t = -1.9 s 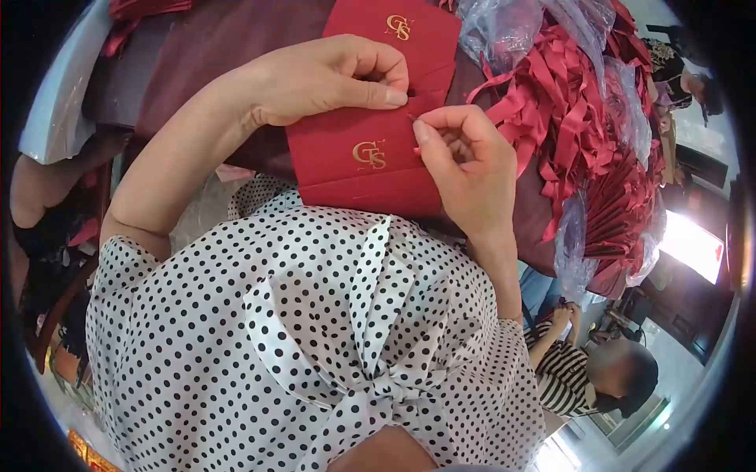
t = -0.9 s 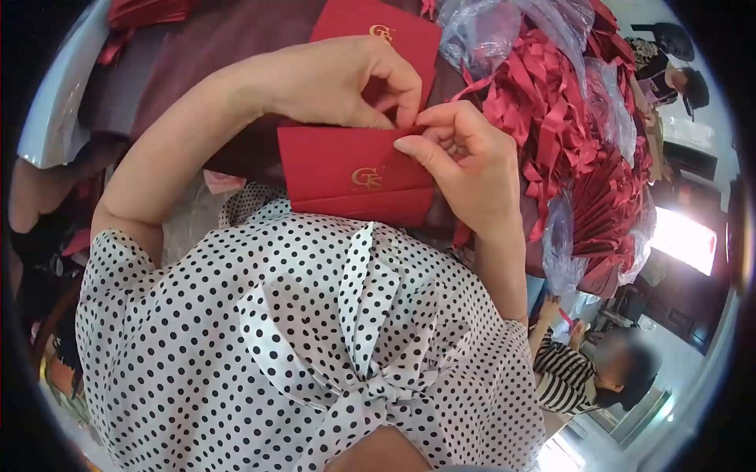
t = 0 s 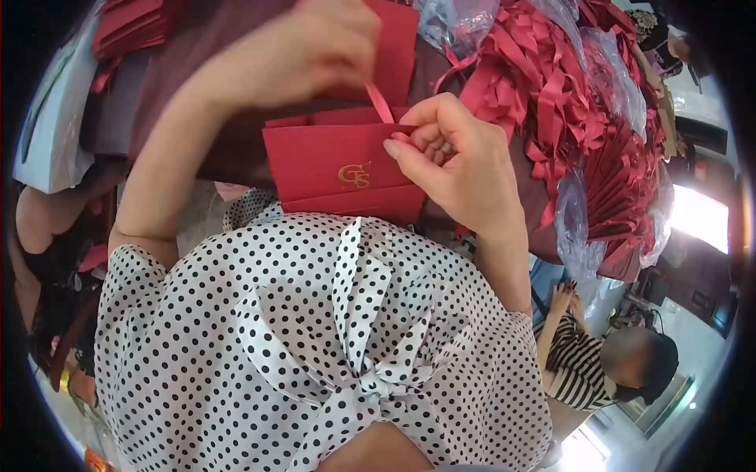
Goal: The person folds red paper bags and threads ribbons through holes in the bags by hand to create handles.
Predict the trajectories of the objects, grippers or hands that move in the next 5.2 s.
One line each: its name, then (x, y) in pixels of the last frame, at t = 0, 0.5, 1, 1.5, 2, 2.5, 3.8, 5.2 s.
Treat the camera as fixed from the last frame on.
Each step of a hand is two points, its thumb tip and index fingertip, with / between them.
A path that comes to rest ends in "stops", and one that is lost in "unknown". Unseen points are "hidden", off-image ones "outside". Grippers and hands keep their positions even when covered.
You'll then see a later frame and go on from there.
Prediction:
red paper bag with gold logo: (346, 169) (360, 168) (394, 157) (376, 167) (373, 170) (369, 162) (354, 178) (374, 158)
red satin ribbon: (390, 122) (428, 166) (500, 154) (433, 147) (425, 147) (411, 144) (384, 146) (388, 128)
left hand: (367, 118)/(367, 103) (334, 144)/(314, 129) (367, 121)/(324, 109) (351, 126)/(327, 136) (354, 124)/(333, 133) (356, 118)/(338, 128) (325, 142)/(321, 137) (343, 42)/(351, 91)
right hand: (394, 152)/(411, 126) (417, 163)/(424, 124) (559, 317)/(558, 295) (394, 148)/(392, 134) (390, 143)/(390, 135) (381, 145)/(384, 139) (331, 154)/(346, 135) (623, 409)/(639, 362)

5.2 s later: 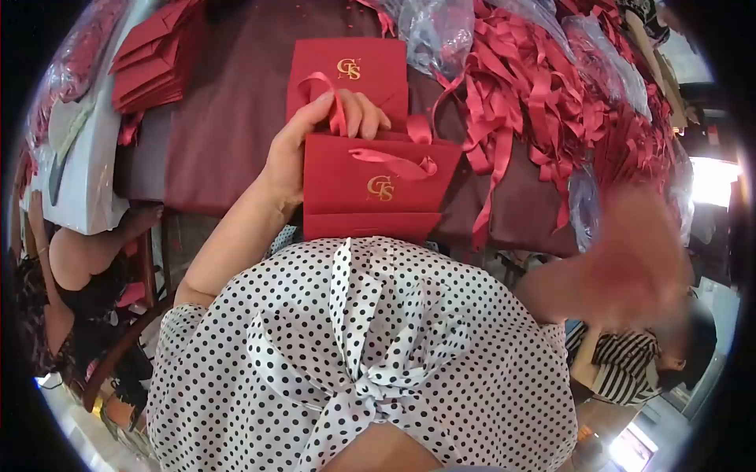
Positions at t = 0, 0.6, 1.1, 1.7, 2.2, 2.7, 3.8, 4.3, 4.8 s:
red paper bag with gold logo: (376, 188) (403, 186) (394, 179) (389, 188) (374, 181) (280, 140) (383, 147) (364, 162) (363, 175)
red satin ribbon: (384, 159) (401, 163) (389, 146) (386, 152) (369, 142) (298, 115) (409, 69) (390, 76) (386, 87)
red satin ribbon: hidden hidden hidden hidden hidden hidden (474, 127) (442, 129) (442, 145)
left hand: (331, 91)/(347, 133) (351, 119)/(354, 169) (334, 98)/(344, 147) (332, 98)/(349, 142) (331, 98)/(345, 143) (259, 115)/(232, 93) (373, 84)/(358, 90) (367, 104)/(363, 106) (372, 137)/(375, 122)
right hand: (633, 397)/(637, 345) (515, 133)/(529, 112) (649, 412)/(657, 417) (616, 454)/outside outside (436, 408)/(387, 369) (466, 67)/(476, 70) (406, 123)/(414, 111) (404, 135)/(407, 124)

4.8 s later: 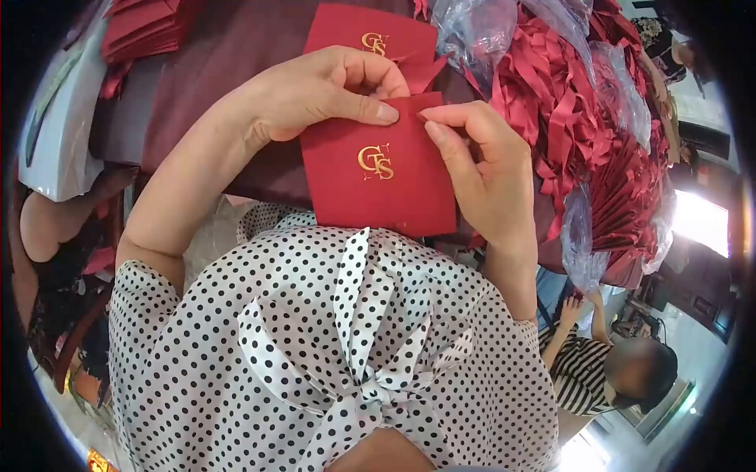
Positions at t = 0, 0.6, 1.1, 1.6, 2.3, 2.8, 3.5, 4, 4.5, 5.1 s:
red paper bag with gold logo: (380, 165) (369, 170) (361, 184) (379, 184) (399, 188) (381, 197) (382, 198) (406, 192) (400, 198) (406, 192)
red satin ribbon: (423, 74) (419, 75) (416, 90) (442, 103) (460, 110) (442, 106) (436, 108) (449, 102) (449, 96) (482, 147)
red satin ribbon: (470, 147) (440, 137) (452, 155) (440, 140) (488, 183) (432, 191) (442, 180) (457, 169) (414, 152) (382, 151)
left hand: (398, 125)/(402, 110) (398, 130)/(386, 123) (386, 133)/(386, 136) (372, 93)/(377, 83) (387, 138)/(374, 137) (386, 142)/(367, 155) (388, 141)/(384, 150) (406, 135)/(402, 139) (385, 140)/(384, 138) (353, 110)/(349, 96)
right hand: (431, 129)/(435, 118) (425, 141)/(426, 135) (401, 149)/(408, 125) (432, 157)/(432, 123) (560, 219)/(557, 181) (411, 173)/(408, 147) (403, 181)/(399, 168) (421, 160)/(429, 163) (392, 169)/(419, 153) (389, 212)/(410, 184)

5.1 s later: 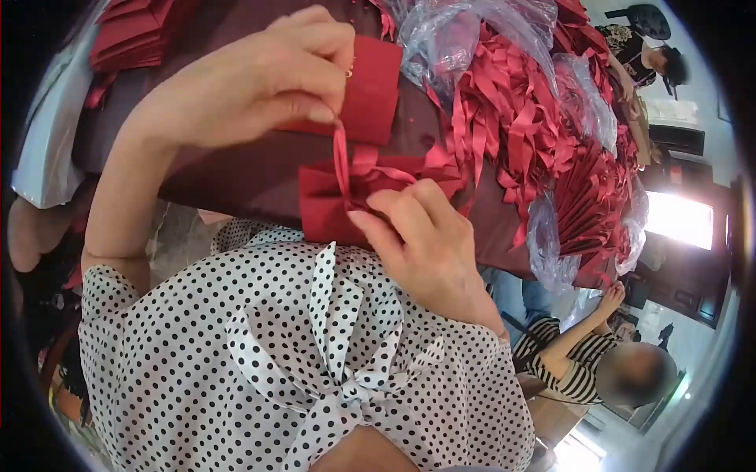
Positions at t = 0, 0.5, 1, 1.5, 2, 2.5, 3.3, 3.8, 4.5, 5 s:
red paper bag with gold logo: (366, 203) (368, 213) (398, 185) (468, 201) (594, 261) (594, 234) (590, 240) hidden hidden hidden
red paper bag with gold logo: (360, 88) (360, 88) (360, 88) (360, 88) (360, 88) (360, 88) (360, 88) (361, 89) (347, 145) (346, 155)
red satin ribbon: (435, 158) (412, 160) (442, 132) (503, 155) hidden hidden hidden hidden hidden hidden
red satin ribbon: (343, 165) (369, 180) (383, 143) (444, 161) hidden hidden hidden hidden hidden hidden
red satin ribbon: hidden hidden hidden hidden hidden hidden hidden (454, 173) (444, 172) (431, 170)
left hand: (317, 128)/(314, 115) (374, 199)/(373, 182) (260, 165)/(313, 94) (371, 203)/(368, 163) (463, 236)/(484, 223) (568, 249)/(586, 259) (538, 259)/(553, 261) (313, 56)/(314, 43) (351, 98)/(348, 66) (351, 117)/(343, 105)
right hand: (350, 222)/(368, 194) (370, 235)/(377, 221) (394, 201)/(410, 192) (495, 200)/(507, 188) (601, 263)/(600, 263) (576, 238)/(591, 245) (586, 249)/(594, 253) (586, 243)/(592, 230) (484, 172)/(490, 162) (447, 186)/(457, 183)

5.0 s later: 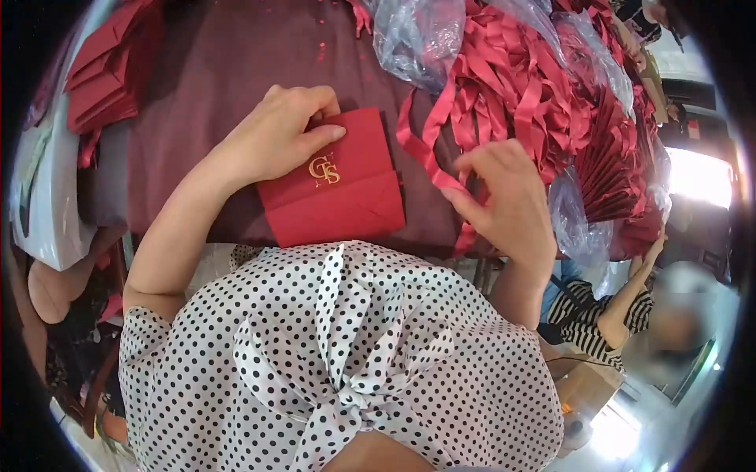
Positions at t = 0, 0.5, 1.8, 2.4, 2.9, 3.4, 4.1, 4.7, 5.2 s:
red paper bag with gold logo: (331, 181) (338, 173) (326, 190) (328, 188) (333, 187) (337, 192) (333, 202) (331, 207) (323, 195)
red satin ribbon: (435, 169) (435, 179) (411, 157) (399, 150) (392, 150) (396, 148) (421, 230) (436, 238) (402, 210)
left hand: (333, 133)/(322, 122) (323, 120)/(316, 123) (325, 125)/(322, 129) (331, 128)/(328, 132) (330, 123)/(327, 127) (330, 131)/(331, 132) (316, 144)/(342, 146) (321, 151)/(321, 147) (312, 143)/(309, 138)
right hand: (451, 188)/(462, 184) (389, 102)/(412, 106) (355, 140)/(354, 129) (352, 143)/(351, 131) (343, 145)/(347, 138) (350, 149)/(357, 143) (341, 159)/(345, 160) (323, 150)/(339, 125) (321, 169)/(340, 135)

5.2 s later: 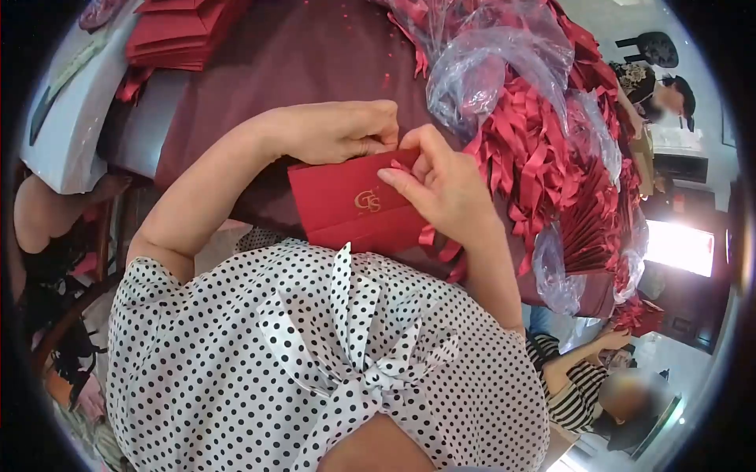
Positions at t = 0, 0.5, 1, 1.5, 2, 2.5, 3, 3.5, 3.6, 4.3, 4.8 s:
red paper bag with gold logo: (360, 203) (364, 209) (365, 194) (358, 200) (354, 192) (400, 225) (369, 223) (384, 213) (383, 213) (391, 199) (388, 225)
red satin ribbon: (425, 230) (441, 219) (417, 167) (455, 195) (432, 170) (457, 206) (407, 186) (432, 173) (436, 172) (431, 156) (390, 190)
left hand: (376, 156)/(373, 151) (385, 146)/(379, 142) (348, 60)/(340, 71) (322, 180)/(335, 153) (337, 161)/(339, 141) (364, 167)/(343, 164) (365, 172)/(345, 180) (383, 161)/(376, 169) (383, 163)/(372, 171) (378, 166)/(372, 160) (351, 210)/(357, 212)
right hand: (381, 178)/(403, 156) (399, 187)/(411, 180) (417, 181)/(419, 160) (479, 234)/(486, 202) (484, 231)/(483, 216) (451, 243)/(455, 233) (386, 193)/(392, 188) (389, 186)/(391, 184) (386, 184)/(394, 183) (382, 178)/(397, 181) (372, 216)/(382, 187)

